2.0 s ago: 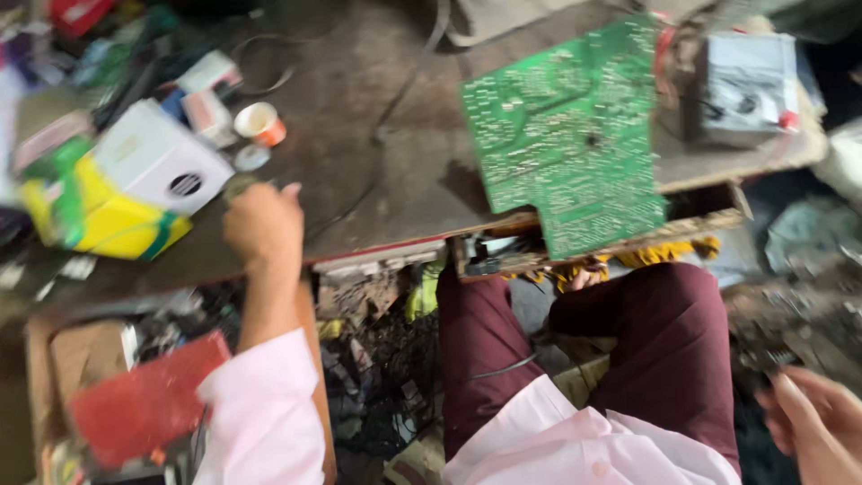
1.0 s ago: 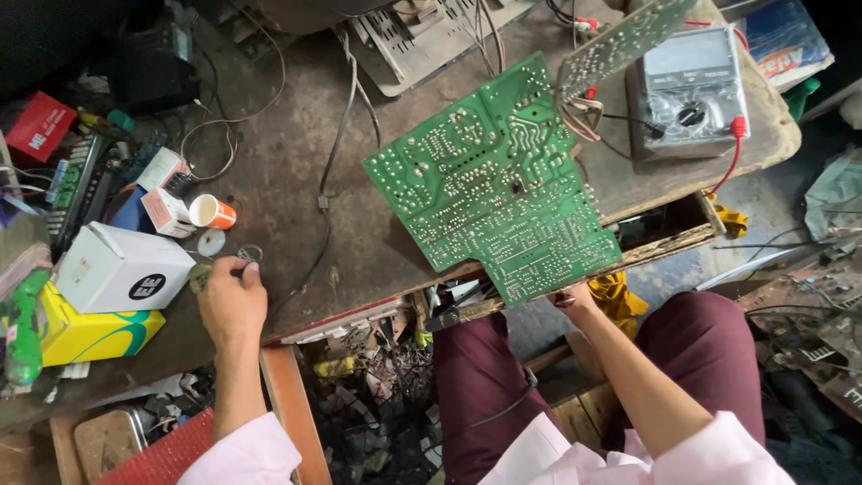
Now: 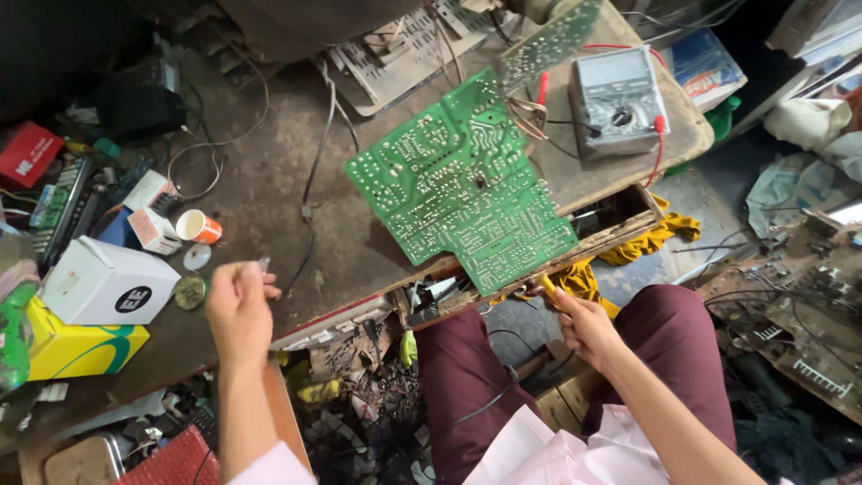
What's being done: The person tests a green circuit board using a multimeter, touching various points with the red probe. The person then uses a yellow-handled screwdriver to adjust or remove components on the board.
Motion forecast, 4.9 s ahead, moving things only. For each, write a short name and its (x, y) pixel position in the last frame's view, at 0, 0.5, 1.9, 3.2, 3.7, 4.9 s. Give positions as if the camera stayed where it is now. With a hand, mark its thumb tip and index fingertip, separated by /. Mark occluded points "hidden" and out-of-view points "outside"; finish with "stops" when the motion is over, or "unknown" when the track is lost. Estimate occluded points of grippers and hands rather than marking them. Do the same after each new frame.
yellow-handled soldering iron: (550, 287) (705, 304) (566, 280) (569, 270) (553, 283) (557, 257)
piece of solder wire: (263, 265) (316, 259) hidden (412, 171) (422, 181) (427, 178)
left hand: (259, 270)/(260, 272) (288, 271)/(316, 268) (343, 250)/(340, 247) (396, 182)/(384, 179) (401, 186)/(390, 184) (408, 182)/(398, 190)
right hand: (562, 296)/(555, 307) (685, 351)/(665, 356) (581, 340)/(564, 324) (577, 313)/(577, 291) (576, 322)/(586, 295) (579, 296)/(587, 270)

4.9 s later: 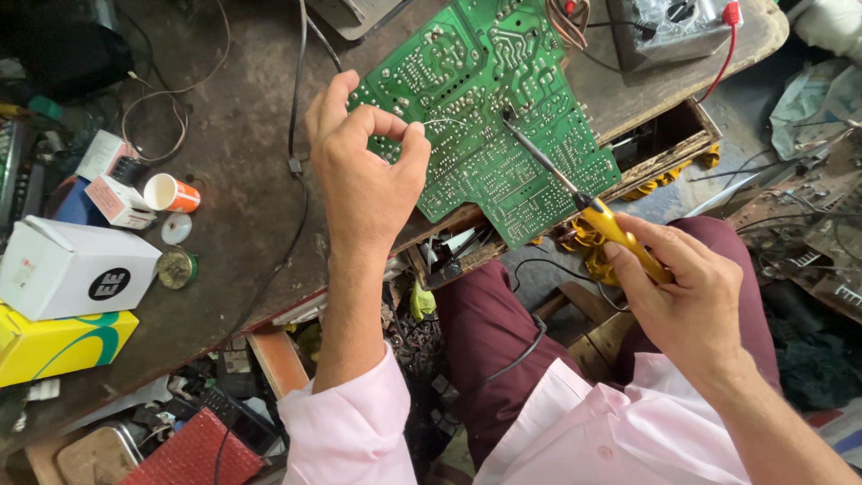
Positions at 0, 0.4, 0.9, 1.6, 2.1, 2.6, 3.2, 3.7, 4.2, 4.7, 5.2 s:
yellow-handled soldering iron: (589, 206) (577, 206) (554, 202) (551, 201) (551, 201) (549, 200) (592, 185) (625, 167) (612, 188) (349, 225) (318, 233)
piece of solder wire: (434, 123) (438, 118) (435, 116) (434, 116) (431, 113) (429, 112) (424, 103) (309, 166) (206, 222) (115, 272) outside
small round flux tin: (175, 268) (175, 268) (175, 268) (175, 268) (175, 268) (175, 268) (175, 268) (175, 268) (160, 270) (258, 212) (258, 212)
left hand: (412, 129)/(401, 139) (417, 127)/(405, 139) (417, 126)/(405, 137) (416, 127)/(404, 137) (414, 124)/(402, 136) (411, 123)/(398, 132) (404, 115)/(393, 122) (244, 215)/(235, 220) (185, 258)/(130, 287) (139, 293)/(131, 306) (39, 373)/(64, 359)
right hand: (615, 249)/(625, 220) (606, 251)/(614, 220) (580, 246)/(587, 215) (578, 245)/(583, 213) (577, 244)/(583, 213) (577, 245)/(582, 212) (619, 233)/(631, 200) (653, 217)/(662, 191) (642, 238)/(650, 213) (406, 254)/(395, 217) (363, 256)/(348, 229)

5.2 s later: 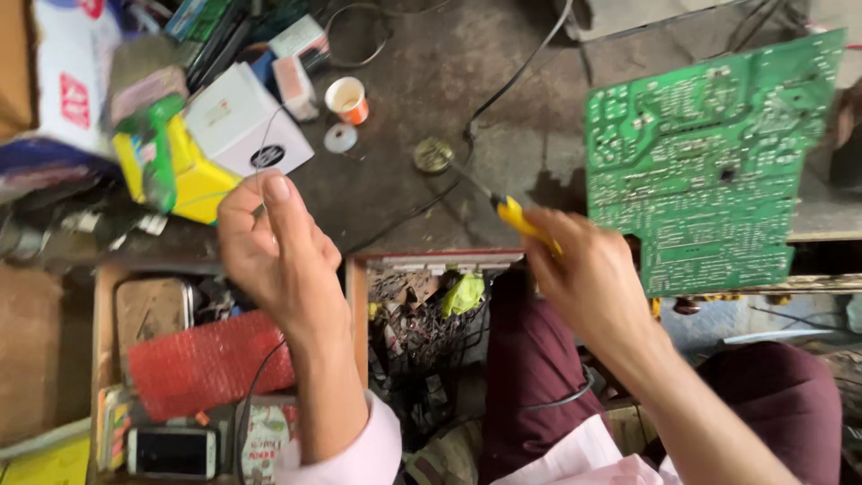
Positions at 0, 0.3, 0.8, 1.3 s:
yellow-handled soldering iron: (504, 206) (613, 288) (740, 344) (727, 329)
left hand: (284, 193)/(284, 192) (729, 450)/(672, 365) (740, 346)/(707, 325) (604, 160)/(592, 160)
right hand: (531, 246)/(531, 217) (639, 339)/(648, 303) (749, 395)/(767, 369) (735, 385)/(760, 362)

